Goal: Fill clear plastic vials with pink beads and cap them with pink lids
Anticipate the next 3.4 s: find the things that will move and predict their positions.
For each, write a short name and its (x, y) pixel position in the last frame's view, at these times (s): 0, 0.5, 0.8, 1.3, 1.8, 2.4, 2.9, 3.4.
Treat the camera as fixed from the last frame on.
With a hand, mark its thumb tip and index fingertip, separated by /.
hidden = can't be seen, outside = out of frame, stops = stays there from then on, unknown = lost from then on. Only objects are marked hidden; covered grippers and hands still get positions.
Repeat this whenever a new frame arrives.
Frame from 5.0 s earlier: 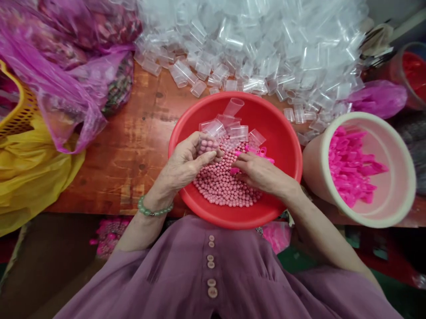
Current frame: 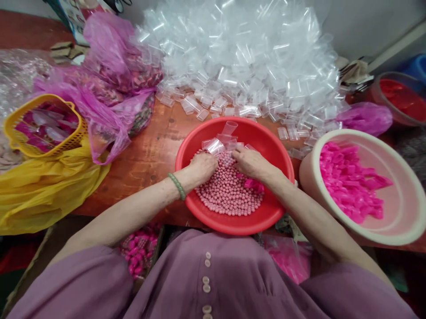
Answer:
left hand: (209, 163)/(209, 166) (212, 161)/(211, 159) (209, 167)/(210, 167) (211, 169)/(211, 163) (207, 165)/(206, 167) (223, 172)/(225, 165) (226, 168)/(231, 161) (212, 183)/(208, 185)
right hand: (235, 163)/(231, 161) (229, 170)/(222, 164) (225, 167)/(222, 173) (213, 199)/(204, 191) (225, 192)/(218, 181) (237, 178)/(234, 167) stops

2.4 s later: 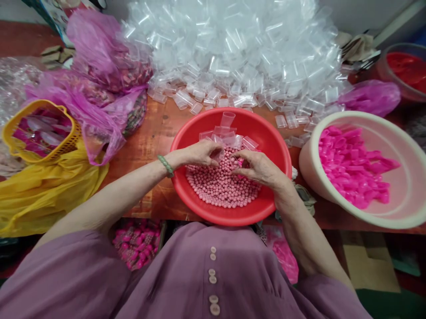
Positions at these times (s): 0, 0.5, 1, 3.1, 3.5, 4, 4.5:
clear plastic vial: (217, 155) hidden hidden (208, 160) (208, 158) (213, 166) (205, 159)
left hand: (218, 165)/(220, 159) (222, 161)/(227, 154) (209, 177)/(206, 180) (211, 162)/(216, 166) (213, 160)/(215, 164) (217, 169)/(224, 171) (211, 158)/(213, 159)
right hand: (233, 170)/(229, 159) (235, 168)/(232, 158) (234, 170)/(232, 160) (209, 190)/(205, 194) (228, 179)/(222, 184) (212, 173)/(213, 165) (223, 173)/(222, 158)

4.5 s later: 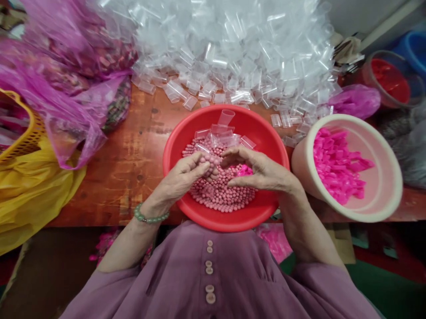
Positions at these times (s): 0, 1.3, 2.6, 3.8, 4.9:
clear plastic vial: (208, 165) (197, 158) (204, 158) (200, 163) (200, 168)
pink lid: hidden (221, 159) (212, 135) (203, 149) (202, 153)
left hand: (215, 165)/(215, 165) (214, 164)/(211, 160) (211, 158)/(217, 149) (203, 157)/(207, 164) (200, 159)/(208, 170)
right hand: (227, 180)/(225, 162) (223, 161)/(220, 152) (206, 137)/(210, 127) (198, 170)/(192, 139) (197, 171)/(191, 142)

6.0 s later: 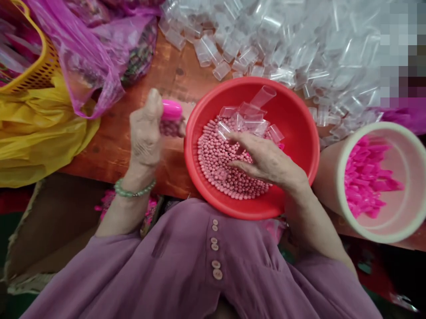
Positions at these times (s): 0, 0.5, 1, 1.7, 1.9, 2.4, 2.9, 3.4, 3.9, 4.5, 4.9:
clear plastic vial: (171, 126) (162, 127) (156, 128) stops
pink lid: (172, 110) (159, 117) stops
clear plastic vial: hidden hidden (230, 149) (234, 135) (233, 133) (232, 133) (231, 129) (229, 121) (228, 126) (230, 140) (231, 139)
pink lid: hidden hidden hidden hidden hidden hidden (258, 119) (244, 128) (241, 124) (243, 126) (255, 119)
left hand: (155, 88)/(180, 116) (159, 113)/(153, 99) (232, 159)/(237, 130) (243, 149)/(244, 144) (244, 146)/(243, 141) (244, 149)/(245, 135) (245, 142)/(240, 136) (247, 132)/(240, 129) (246, 134)/(237, 132) (247, 141)/(241, 142) (247, 140)/(239, 142)
right hand: (227, 164)/(220, 136) (222, 179)/(212, 174) (236, 158)/(220, 139) (261, 140)/(257, 138) (256, 151)/(254, 150) (251, 150)/(244, 150) (273, 110)/(278, 108) (243, 133)/(242, 125) (241, 126)/(234, 121) (247, 128)/(241, 125) (258, 119)/(253, 114)

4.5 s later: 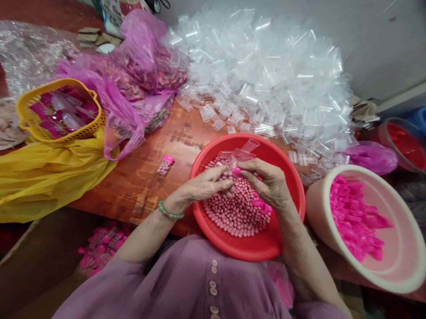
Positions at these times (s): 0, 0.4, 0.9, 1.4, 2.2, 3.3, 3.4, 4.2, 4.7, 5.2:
clear plastic vial: (227, 181) (228, 181) (228, 179) (224, 177) (227, 176) (224, 170) (223, 171) (223, 174) (220, 176) (209, 186)
pink lid: (236, 171) (245, 167) (232, 165) (230, 161) (240, 164) (231, 158) (231, 158) (227, 160) (224, 164) (211, 177)
left hand: (240, 183)/(236, 182) (240, 182)/(235, 182) (236, 179)/(240, 173) (232, 166)/(233, 174) (234, 174)/(233, 177) (235, 186)/(239, 170) (235, 186)/(239, 171) (221, 147)/(240, 165) (224, 149)/(231, 165) unknown
right hand: (240, 173)/(235, 170) (247, 167)/(243, 163) (236, 163)/(234, 160) (232, 160)/(231, 159) (241, 167)/(239, 165) (235, 155)/(235, 156) (233, 156)/(233, 157) (215, 179)/(224, 155) (215, 182)/(218, 157) (211, 185)/(204, 166)

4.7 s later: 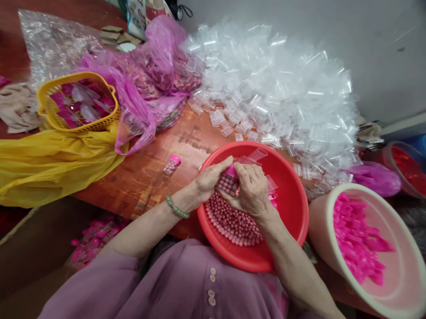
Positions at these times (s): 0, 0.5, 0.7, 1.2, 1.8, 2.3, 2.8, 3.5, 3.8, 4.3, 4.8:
clear plastic vial: (228, 182) (218, 190) (184, 170) hidden hidden hidden hidden hidden hidden hidden hidden
pink lid: (232, 170) (219, 181) (183, 164) (154, 139) stops
clear plastic vial: hidden hidden hidden (227, 171) (230, 168) hidden hidden hidden hidden (232, 202) (242, 197)
right hand: (222, 187)/(228, 163) (219, 189)/(216, 170) (243, 175)/(244, 165) (226, 176)/(224, 168) (227, 173)/(226, 170) (214, 205)/(217, 208) (220, 192)/(218, 193) (217, 201)/(214, 208) (225, 218)/(213, 219) (231, 217)/(221, 198) (246, 208)/(238, 187)

